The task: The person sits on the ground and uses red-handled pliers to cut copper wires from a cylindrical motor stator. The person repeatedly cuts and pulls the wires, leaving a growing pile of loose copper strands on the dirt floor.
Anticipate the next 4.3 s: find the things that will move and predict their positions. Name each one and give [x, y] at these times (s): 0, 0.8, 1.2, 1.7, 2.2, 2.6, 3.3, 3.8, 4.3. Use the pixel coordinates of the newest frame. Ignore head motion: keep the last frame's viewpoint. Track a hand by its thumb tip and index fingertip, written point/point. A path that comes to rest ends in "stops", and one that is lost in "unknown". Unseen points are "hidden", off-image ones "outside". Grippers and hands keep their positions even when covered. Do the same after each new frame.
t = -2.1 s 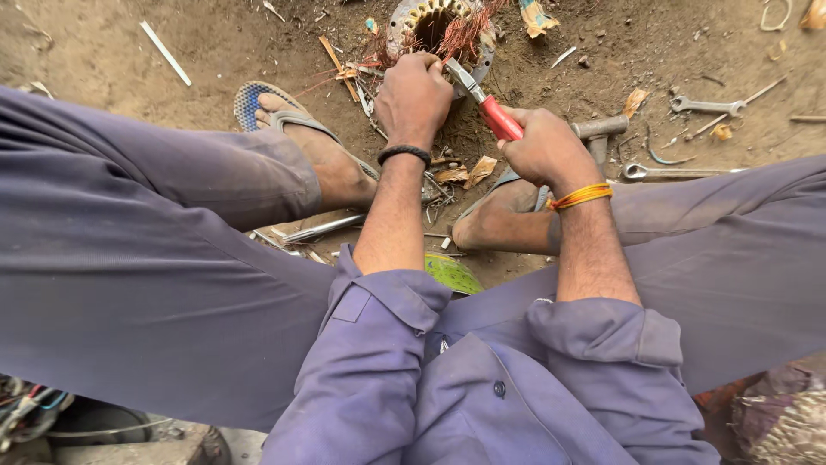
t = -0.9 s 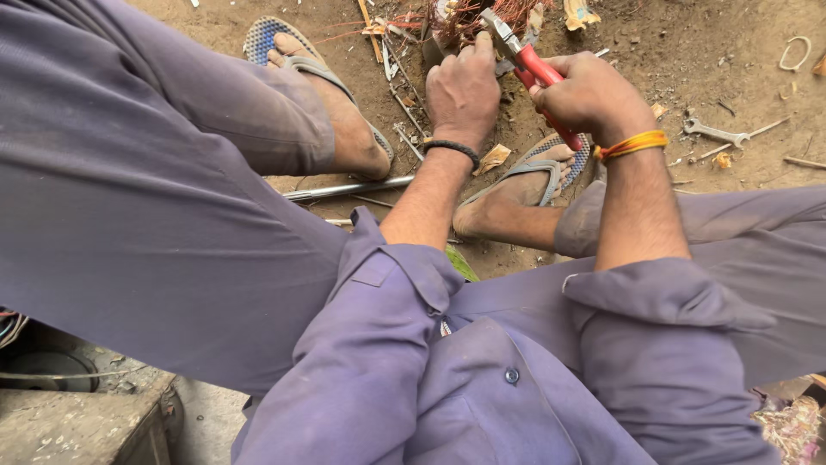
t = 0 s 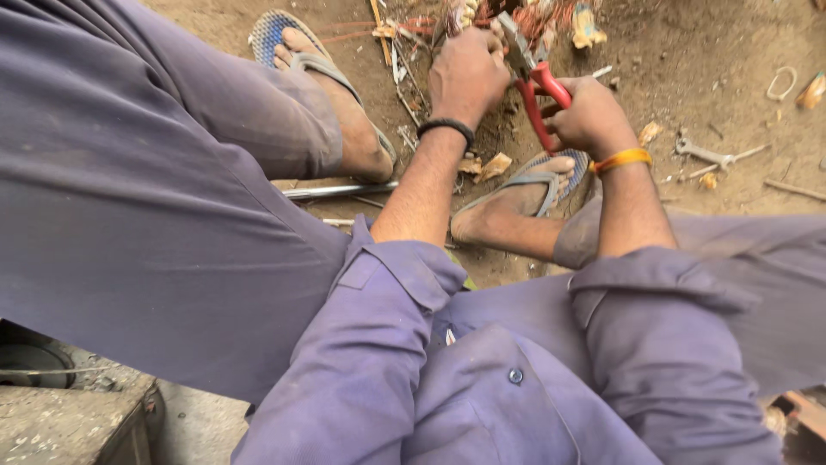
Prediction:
red-handled pliers: [534, 78] [533, 82] [528, 73] [528, 73] [525, 80] [526, 76] [529, 59] [538, 68] outside
left hand: [498, 51]/[498, 48] [575, 74]/[535, 106] [567, 64]/[562, 83] [549, 55]/[537, 96] [566, 86]/[560, 112] [565, 77]/[554, 102] [466, 76]/[485, 123] [460, 70]/[492, 104] [508, 84]/[507, 55]
right hand: [547, 120]/[534, 95] [522, 123]/[530, 125] [526, 118]/[531, 113] [528, 122]/[534, 110] [520, 119]/[524, 117] [519, 116]/[530, 116] [512, 103]/[529, 113] [524, 76]/[508, 81] [666, 33]/outside

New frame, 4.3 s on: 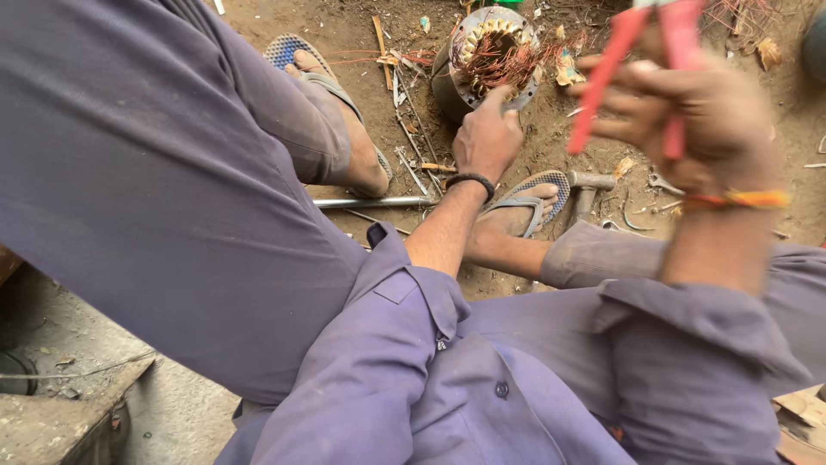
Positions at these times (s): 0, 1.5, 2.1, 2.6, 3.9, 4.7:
red-handled pliers: [649, 39] [542, 154] [526, 131] [529, 124] [533, 149] [517, 107]
left hand: [504, 111]/[503, 87] [486, 73]/[489, 73] [479, 73]/[479, 72] [486, 72]/[490, 66] [493, 125]/[477, 130] [499, 106]/[516, 134]
right hand: [639, 67]/[621, 26] [551, 184]/[545, 176] [535, 166]/[532, 141] [534, 153]/[531, 123] [542, 181]/[530, 158] [508, 120]/[512, 133]

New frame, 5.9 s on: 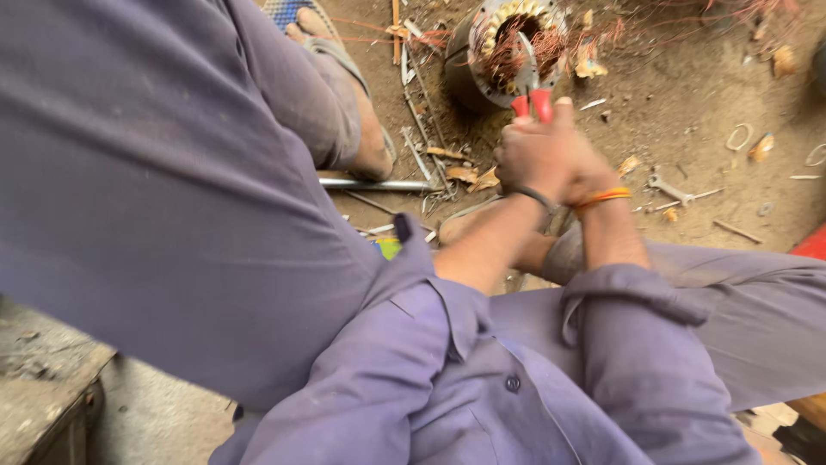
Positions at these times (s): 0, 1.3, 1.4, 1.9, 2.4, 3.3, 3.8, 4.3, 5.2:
red-handled pliers: [533, 101] [558, 96] [587, 105] [577, 141] [569, 173] [546, 146] [552, 154] [555, 141] [532, 101]
left hand: [568, 113]/[531, 140] [489, 101]/[494, 135] [489, 103]/[492, 131] [525, 100]/[519, 75] [511, 79]/[520, 78] [519, 93]/[505, 75] [509, 108]/[495, 102] [507, 94]/[503, 108] [554, 93]/[519, 120]
right hand: [532, 108]/[514, 142] [564, 133]/[552, 131] [596, 147]/[580, 127] [587, 170]/[568, 167] [568, 204]/[566, 206] [531, 173]/[522, 166] [549, 187]/[526, 172] [548, 178]/[532, 162] [523, 123]/[511, 134]

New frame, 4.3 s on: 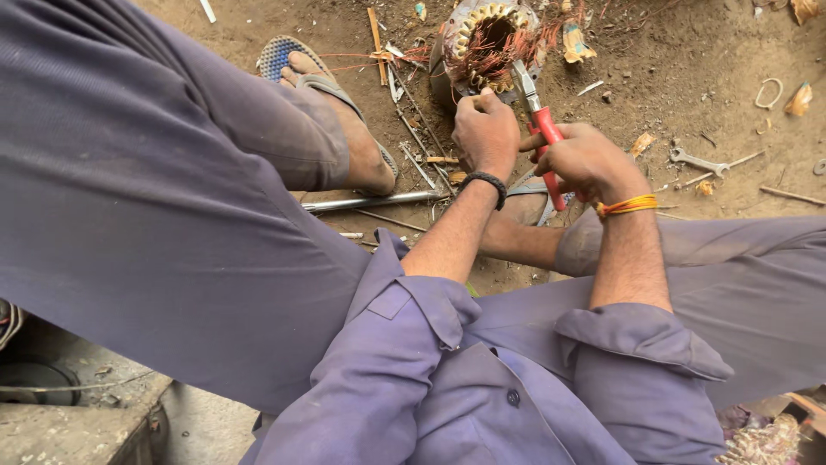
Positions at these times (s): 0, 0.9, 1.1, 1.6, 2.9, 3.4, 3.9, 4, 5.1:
red-handled pliers: [543, 127] [516, 93] [518, 98] [518, 83] [515, 92] [529, 84] [518, 78] [527, 71] [563, 152]
left hand: [489, 90]/[489, 105] [533, 81]/[509, 114] [559, 95]/[493, 124] [519, 85]/[517, 117] [489, 106]/[517, 142] [457, 97]/[495, 135] [473, 92]/[500, 126] [469, 93]/[502, 128] [514, 98]/[502, 79]
right hand: [542, 164]/[525, 151] [511, 116]/[503, 128] [507, 120]/[507, 127] [511, 131]/[521, 123] [507, 109]/[533, 110] [535, 112]/[546, 87] [513, 116]/[503, 98] [513, 119]/[501, 108] [571, 190]/[564, 191]

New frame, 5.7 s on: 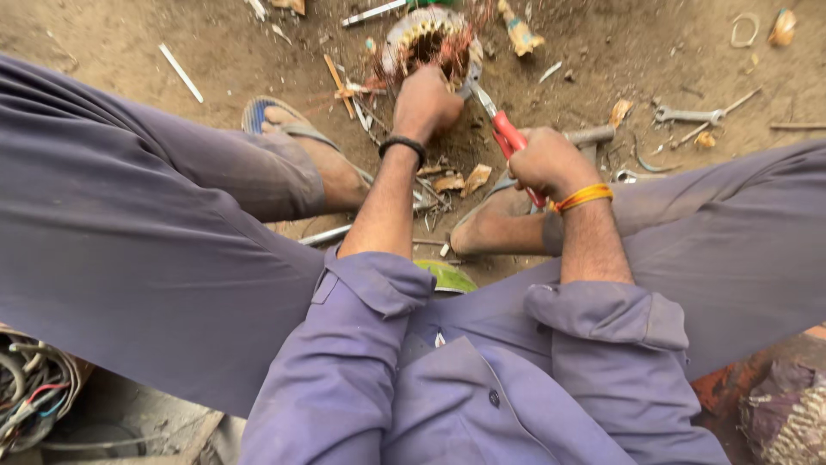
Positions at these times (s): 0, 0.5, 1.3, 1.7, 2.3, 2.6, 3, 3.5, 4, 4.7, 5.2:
red-handled pliers: [506, 133] [487, 132] [479, 133] [476, 128] [470, 125] [466, 122] [460, 123] [485, 121] [503, 129] [522, 144] [503, 133]
left hand: [458, 95]/[444, 99] [436, 78]/[440, 75] [443, 102]/[445, 101] [446, 108]/[445, 107] [451, 111]/[443, 105] [497, 117]/[466, 137] [475, 137]/[461, 146] [434, 79]/[427, 79] [386, 91]/[404, 102] [376, 115]/[379, 111] [407, 30]/[409, 38]
right hand: [520, 163]/[512, 161] [497, 162]/[486, 142] [466, 152]/[470, 158] [463, 158]/[487, 156] [474, 157]/[481, 155] [464, 149]/[460, 157] [459, 144]/[444, 149] [475, 138]/[481, 151] [508, 152]/[505, 150] [513, 135]/[511, 130] [491, 151]/[486, 158]

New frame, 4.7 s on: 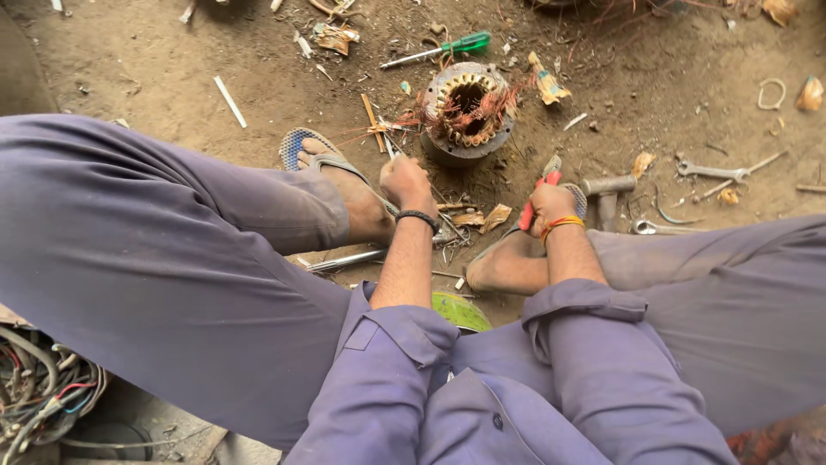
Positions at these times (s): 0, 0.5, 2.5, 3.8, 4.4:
red-handled pliers: [542, 191] [524, 180] [782, 66] [725, 142] [676, 146]
cylindrical motor stator with copper wires: [466, 114] [469, 106] [546, 111] stops
left hand: [402, 156]/[406, 151] [439, 89]/[440, 91] [385, 82]/[413, 69] outside [467, 25]/[471, 75]
right hand: [534, 182]/[532, 177] [511, 196]/[505, 202] [784, 95]/[753, 79] [756, 132]/[728, 165] [667, 149]/[649, 138]

